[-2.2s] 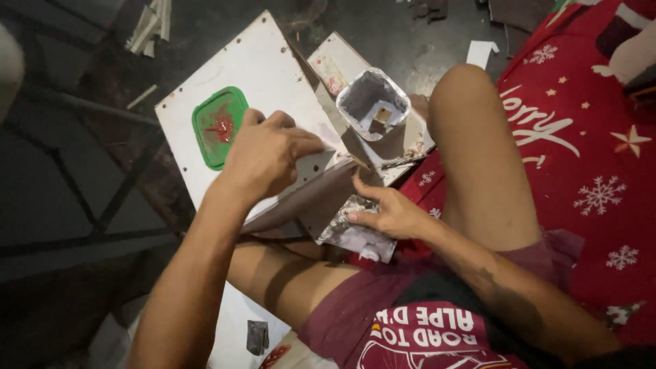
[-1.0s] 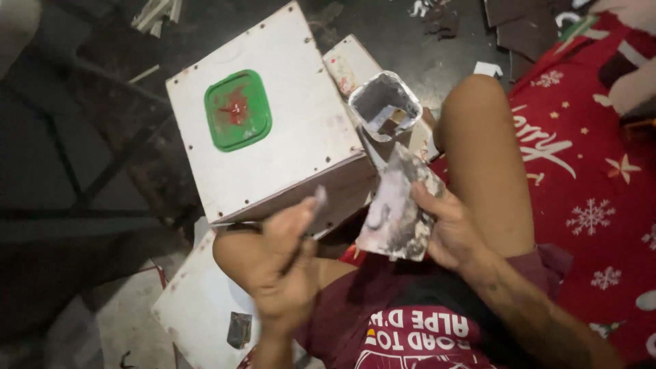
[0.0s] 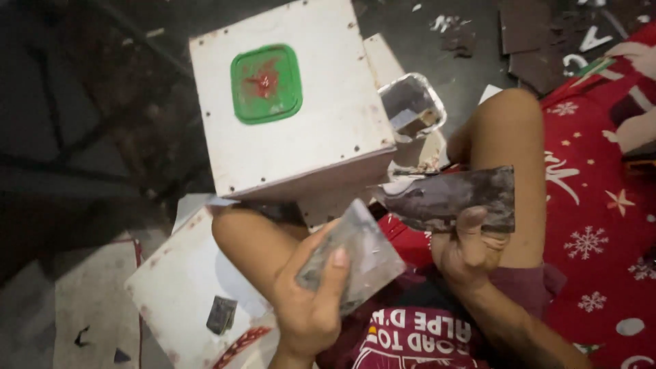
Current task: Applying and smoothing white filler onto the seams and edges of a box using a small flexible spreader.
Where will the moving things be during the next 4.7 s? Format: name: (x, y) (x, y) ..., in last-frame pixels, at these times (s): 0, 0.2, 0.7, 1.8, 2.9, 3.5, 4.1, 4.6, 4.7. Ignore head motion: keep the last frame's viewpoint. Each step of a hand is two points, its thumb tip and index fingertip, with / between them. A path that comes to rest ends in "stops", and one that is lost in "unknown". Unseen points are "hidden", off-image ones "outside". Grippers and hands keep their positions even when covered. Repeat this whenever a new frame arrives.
small gray flexible spreader: (357, 258) (376, 251) (354, 162) (356, 148) (357, 139) (347, 193) (366, 241) (351, 253) (337, 249)
large filler-stained scraper plate: (451, 200) (433, 230) (388, 208) (374, 198) (374, 197) (394, 217) (467, 191) (412, 236) (406, 236)
left hand: (340, 260)/(344, 228) (362, 250)/(362, 218) (335, 188)/(366, 156) (330, 174)/(355, 161) (347, 154)/(348, 151) (324, 240)/(353, 195) (352, 269)/(371, 234) (329, 256)/(326, 223) (318, 255)/(314, 223)
right hand: (474, 214)/(467, 192) (438, 237)/(439, 230) (387, 212)/(381, 206) (372, 205)/(368, 196) (373, 207)/(371, 201) (411, 205)/(397, 198) (500, 191)/(481, 182) (406, 243)/(404, 226) (399, 243)/(393, 229)

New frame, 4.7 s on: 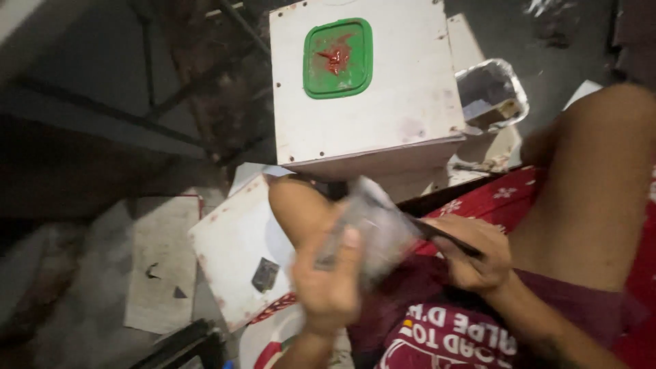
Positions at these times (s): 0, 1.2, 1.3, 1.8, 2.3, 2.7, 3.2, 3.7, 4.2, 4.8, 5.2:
small gray flexible spreader: (371, 236) hidden hidden (298, 143) (399, 231) (387, 210) (269, 178) (270, 173) (280, 155) (296, 163) (311, 170)
large filler-stained scraper plate: (445, 236) (427, 200) (423, 196) (431, 200) (482, 199) (482, 200) (481, 188) (464, 194) (450, 199) (446, 196) (450, 205)
left hand: (353, 239)/(352, 208) (309, 179)/(310, 172) (317, 180)/(316, 175) (296, 167)/(306, 141) (387, 260)/(408, 225) (381, 261)/(421, 225) (269, 204)/(286, 180) (275, 205)/(288, 176) (270, 167)/(270, 160) (333, 168)/(326, 164) (305, 189)/(315, 155)
right hand: (435, 242)/(431, 226) (431, 198)/(429, 201) (430, 195)/(426, 200) (446, 190)/(446, 203) (512, 198)/(556, 166) (510, 191)/(491, 206) (514, 182)/(500, 181) (492, 181)/(482, 196) (471, 189)/(466, 193) (467, 185)/(465, 193) (480, 188)/(467, 187)

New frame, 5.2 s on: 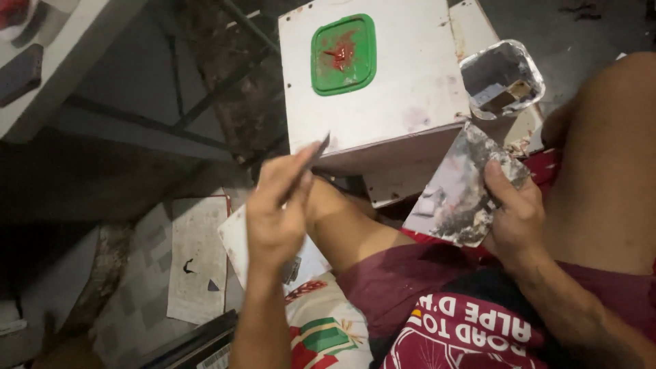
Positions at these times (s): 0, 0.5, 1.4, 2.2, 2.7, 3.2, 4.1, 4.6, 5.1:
small gray flexible spreader: (312, 162) (312, 161) (305, 133) (300, 145) (273, 157) (371, 221) (286, 173) (295, 164) (299, 163)
large filler-stained scraper plate: (461, 189) (459, 188) (471, 182) (397, 191) (404, 187) (435, 188) (472, 106) (451, 102) (443, 79)
white wooden box with screw holes: (371, 70) (371, 70) (371, 70) (371, 70) (371, 70) (371, 70) (330, 61) (344, 63) (338, 59)
left hand: (307, 180)/(313, 147) (333, 196)/(336, 155) (292, 165)/(319, 154) (292, 171)/(318, 163) (257, 178)/(285, 167) (377, 244)/(378, 211) (270, 175)/(276, 177) (282, 164)/(288, 167) (285, 163)/(294, 168)
right hand: (491, 170)/(478, 169) (487, 170)/(478, 179) (497, 166)/(488, 169) (397, 185)/(405, 189) (404, 177)/(413, 183) (460, 172)/(443, 174) (501, 66)/(483, 36) (480, 66)/(465, 75) (465, 37)/(455, 48)

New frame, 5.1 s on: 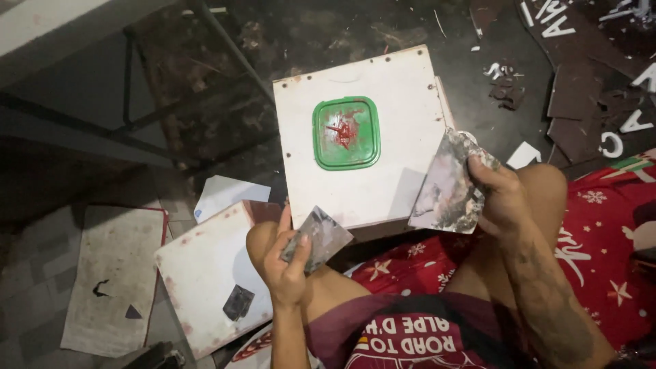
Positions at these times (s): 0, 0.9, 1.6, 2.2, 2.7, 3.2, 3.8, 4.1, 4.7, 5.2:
small gray flexible spreader: (320, 239) (352, 203) (310, 265) (352, 263) (487, 252) (454, 235) (384, 296) (366, 276) (347, 277) (332, 271)
large filler-stained scraper plate: (451, 187) (501, 173) (508, 182) (565, 204) (584, 214) (566, 207) (477, 303) (493, 201) (390, 227) (399, 247)
left hand: (307, 240)/(312, 241) (357, 243)/(374, 219) (305, 279)/(312, 246) (374, 265)/(343, 248) (480, 262)/(486, 244) (446, 239)/(445, 223) (395, 298)/(392, 286) (343, 269)/(340, 255) (321, 268)/(318, 252) (338, 300)/(353, 289)
right hand: (475, 162)/(465, 166) (520, 148)/(490, 136) (529, 153)/(504, 144) (602, 185)/(568, 174) (626, 194)/(597, 177) (602, 187)/(582, 185) (486, 271)/(471, 271) (541, 193)/(532, 155) (401, 241)/(395, 249) (439, 218)/(410, 221)

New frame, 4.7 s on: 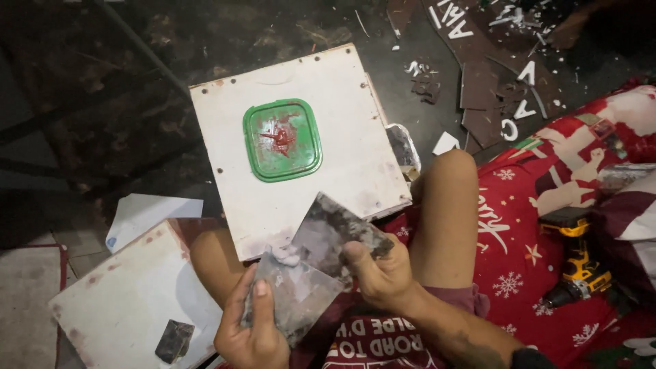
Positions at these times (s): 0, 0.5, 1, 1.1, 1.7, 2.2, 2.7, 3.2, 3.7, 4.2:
small gray flexible spreader: (293, 295) (277, 296) (335, 265) (333, 272) (322, 309) (298, 301) (296, 291) (214, 167) (215, 175) (217, 166)
large filler-stained scraper plate: (334, 236) (344, 253) (421, 232) (440, 230) (384, 268) (370, 227) (358, 252) (368, 118) (372, 118) (367, 119)
left hand: (263, 290)/(257, 273) (287, 329)/(303, 313) (326, 300)/(341, 273) (311, 294)/(321, 270) (305, 279)/(289, 270) (287, 312)/(270, 291) (280, 298)/(265, 272) (204, 191)/(225, 170) (227, 195)/(241, 177) (209, 182)/(227, 163)
right hand: (347, 249)/(342, 258) (380, 219)/(352, 224) (443, 220)/(433, 196) (451, 220)/(432, 199) (380, 241)/(367, 242) (398, 233)/(376, 231) (366, 272)/(352, 244) (410, 111)/(382, 100) stops

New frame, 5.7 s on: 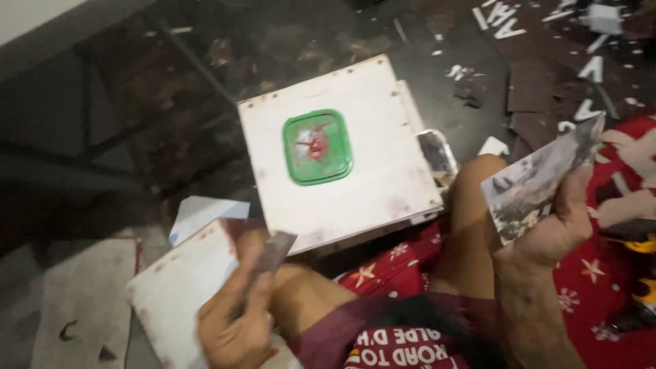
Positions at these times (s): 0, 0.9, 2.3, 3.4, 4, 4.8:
small gray flexible spreader: (269, 260) (436, 256) (383, 138) (409, 154) (450, 237) (444, 259)
large filler-stained scraper plate: (539, 178) (486, 255) (495, 240) (462, 186) (505, 220) (484, 245)
left hand: (268, 286)/(260, 255) (427, 253)/(426, 229) (369, 142)/(389, 150) (394, 162)/(405, 153) (445, 259)/(474, 231) (437, 254)/(432, 225)
right hand: (577, 175)/(564, 145) (488, 264)/(470, 246) (522, 221)/(505, 208) (490, 163)/(449, 150) (533, 210)/(505, 207) (500, 260)/(513, 242)

